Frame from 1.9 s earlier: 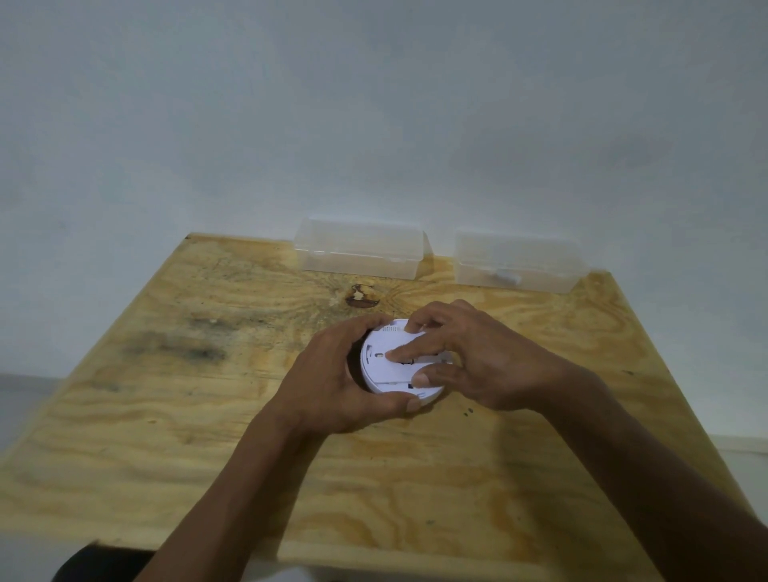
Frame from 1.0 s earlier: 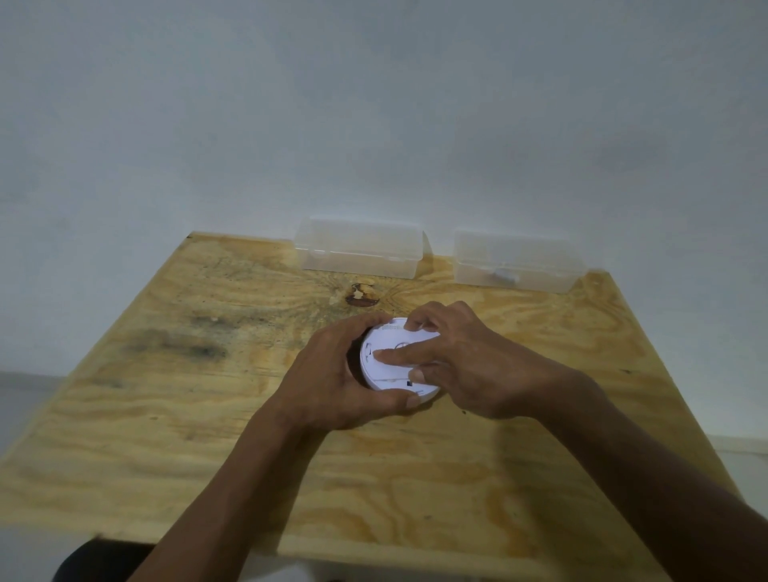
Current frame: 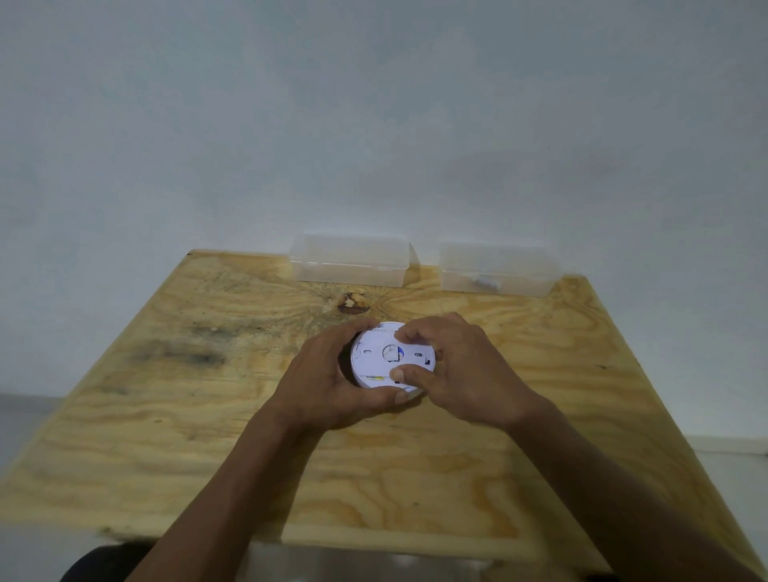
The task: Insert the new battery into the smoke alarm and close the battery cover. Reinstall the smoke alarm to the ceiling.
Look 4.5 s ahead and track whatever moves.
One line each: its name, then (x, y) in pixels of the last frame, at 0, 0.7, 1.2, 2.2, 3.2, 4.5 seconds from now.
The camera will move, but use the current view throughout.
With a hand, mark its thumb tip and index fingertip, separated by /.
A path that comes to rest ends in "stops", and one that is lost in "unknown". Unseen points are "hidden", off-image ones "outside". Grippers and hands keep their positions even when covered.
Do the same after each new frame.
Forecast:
round white smoke alarm: (394, 360) (398, 357) (416, 319) (431, 305) stops
left hand: (411, 392)/(398, 327) (395, 375)/(382, 331) (384, 324)/(397, 313) (397, 307)/(406, 292) stops
right hand: (393, 369)/(397, 331) (398, 404)/(396, 339) (443, 325)/(440, 303) (468, 307)/(454, 296) (468, 305)/(456, 294) (460, 318)/(455, 295)

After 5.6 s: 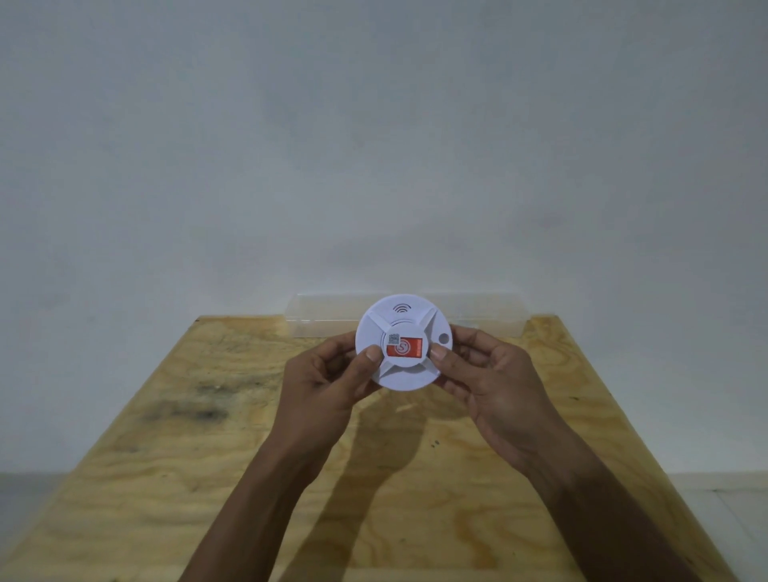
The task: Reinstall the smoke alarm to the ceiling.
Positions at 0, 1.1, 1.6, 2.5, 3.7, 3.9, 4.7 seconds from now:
round white smoke alarm: (404, 342) (390, 255) (375, 62) outside outside outside outside
left hand: (375, 351)/(379, 334) (370, 256)/(368, 253) (336, 57)/(343, 68) outside outside outside outside
right hand: (438, 352)/(431, 331) (418, 262)/(420, 247) (419, 65)/(417, 53) outside outside outside outside

